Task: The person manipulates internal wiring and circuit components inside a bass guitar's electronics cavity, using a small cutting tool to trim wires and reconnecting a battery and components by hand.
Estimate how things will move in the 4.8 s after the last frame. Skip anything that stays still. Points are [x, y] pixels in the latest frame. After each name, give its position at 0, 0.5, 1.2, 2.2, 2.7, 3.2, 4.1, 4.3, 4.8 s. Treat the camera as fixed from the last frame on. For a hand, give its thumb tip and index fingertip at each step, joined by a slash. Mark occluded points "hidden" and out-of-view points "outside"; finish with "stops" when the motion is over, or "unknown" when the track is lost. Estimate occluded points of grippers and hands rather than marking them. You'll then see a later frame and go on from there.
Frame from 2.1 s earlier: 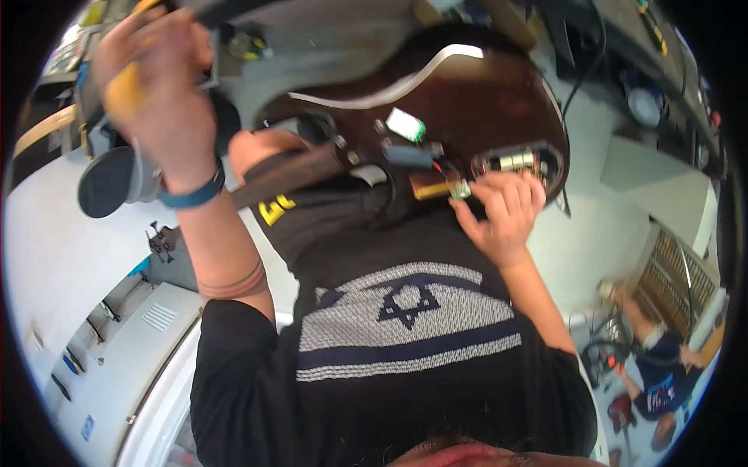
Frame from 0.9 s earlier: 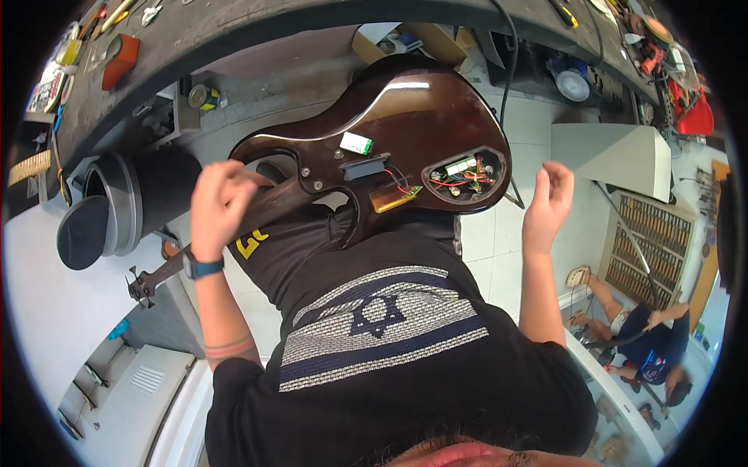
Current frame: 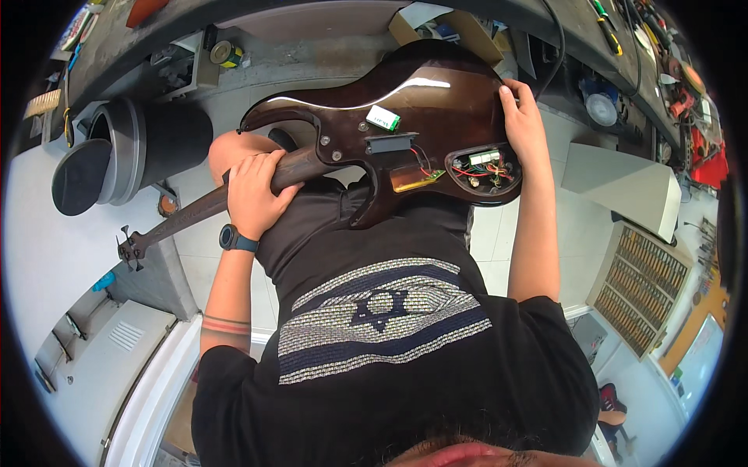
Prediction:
small green circuit board: [436, 174] [436, 174] [430, 179] [423, 183] stops
left hand: [296, 183]/[282, 152] [296, 182]/[282, 152] [420, 190]/[408, 181] [417, 187]/[411, 176] [408, 197]/[413, 169] unknown
right hand: [504, 86]/[505, 83] [503, 84]/[505, 81] [446, 189]/[445, 178] [434, 196]/[440, 181] stops

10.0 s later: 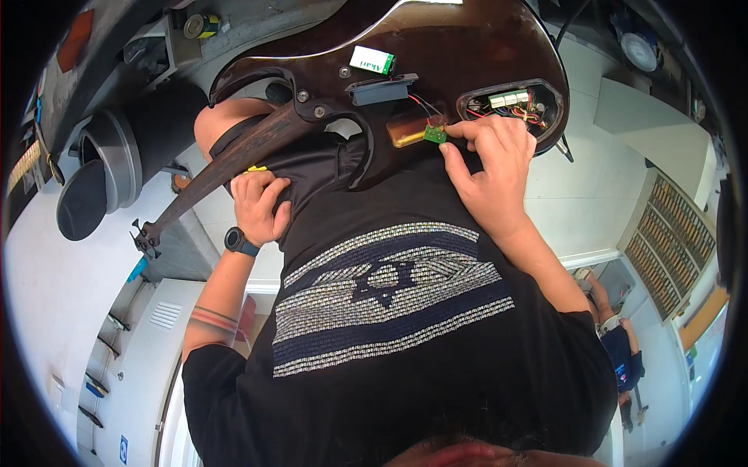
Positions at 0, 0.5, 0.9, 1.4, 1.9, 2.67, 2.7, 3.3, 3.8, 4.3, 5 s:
right hand: [449, 149]/[455, 136] [448, 149]/[454, 136] [475, 185]/[474, 172] [535, 117]/[513, 106] [541, 115]/[518, 101] [549, 109]/[526, 89] [549, 110]/[526, 89] [551, 113]/[527, 96] [560, 115]/[538, 96] [562, 111]/[536, 94] [554, 111]/[527, 94]

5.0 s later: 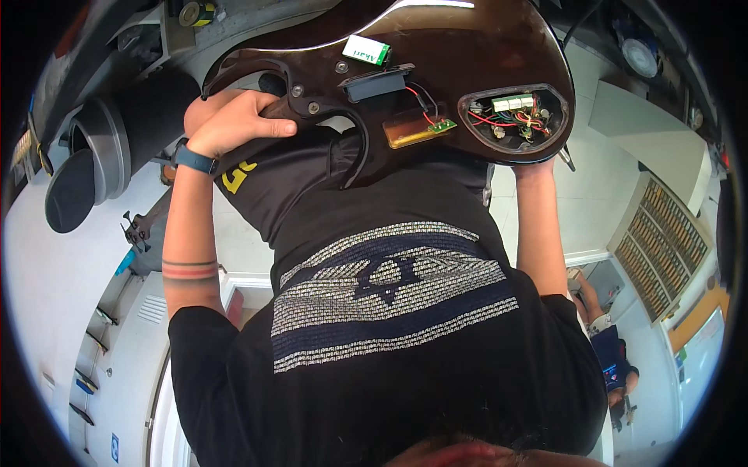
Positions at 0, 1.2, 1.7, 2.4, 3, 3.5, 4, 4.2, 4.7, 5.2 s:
dark brown bass guitar: [430, 65] [427, 72] [429, 69] [444, 72] stops
black battery holder with red and black wires: [376, 85] [376, 85] [376, 85] [376, 95] [377, 91] [427, 108] stops
left hand: [292, 131]/[283, 123] [294, 126]/[290, 94] [294, 127]/[278, 98] [385, 111]/[375, 85] [381, 103]/[374, 74] [407, 101]/[414, 95] [401, 97]/[407, 96] [412, 106]/[421, 99] [415, 108]/[421, 105] [407, 102]/[413, 106]
right hand: [551, 110]/[525, 91] [544, 114]/[523, 97] [498, 150]/[498, 137] [424, 116]/[436, 105] [443, 111]/[443, 108] [440, 122]/[444, 115] stops

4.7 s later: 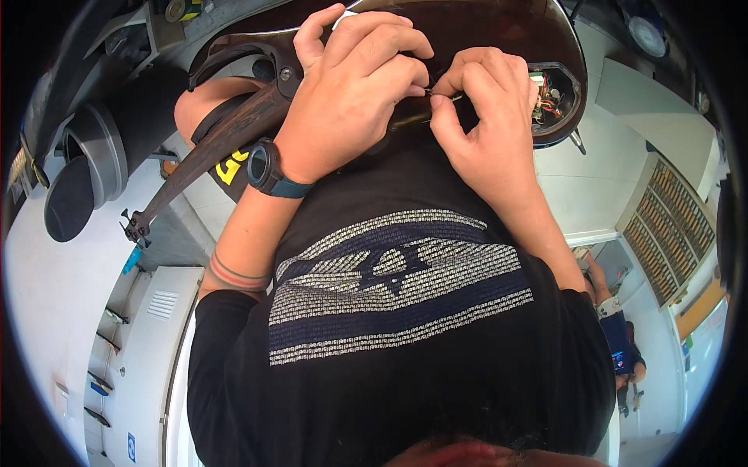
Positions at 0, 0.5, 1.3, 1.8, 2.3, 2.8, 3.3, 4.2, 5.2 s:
black battery holder with red and black wires: [428, 89] [427, 87] [422, 84] [421, 84] [422, 85] [423, 87] [424, 91] [440, 85] [439, 77]
left hand: [413, 85]/[420, 83] [404, 79]/[411, 83] [393, 75]/[405, 84] [402, 81]/[409, 72] [399, 82]/[409, 73] [400, 83]/[412, 78] [407, 89]/[416, 83] [420, 84]/[428, 75] [421, 76]/[427, 66]
right hand: [442, 104]/[446, 96] [444, 103]/[448, 95] [443, 102]/[448, 95] [434, 100]/[443, 91] [435, 101]/[444, 92] [434, 102]/[443, 93] [435, 103]/[443, 96] [465, 85]/[467, 80] [459, 81]/[461, 67]

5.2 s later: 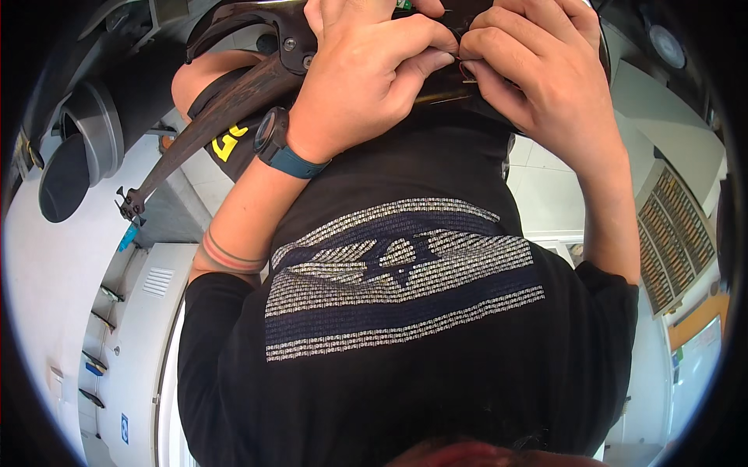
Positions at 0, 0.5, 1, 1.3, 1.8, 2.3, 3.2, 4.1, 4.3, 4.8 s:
left hand: [437, 52]/[444, 43] [454, 66]/[446, 57] [449, 66]/[448, 56] [449, 65]/[451, 51] [448, 61]/[446, 53] [449, 65]/[446, 54] [448, 64]/[446, 53] [447, 64]/[449, 51] [448, 64]/[450, 54] [437, 61]/[438, 52]

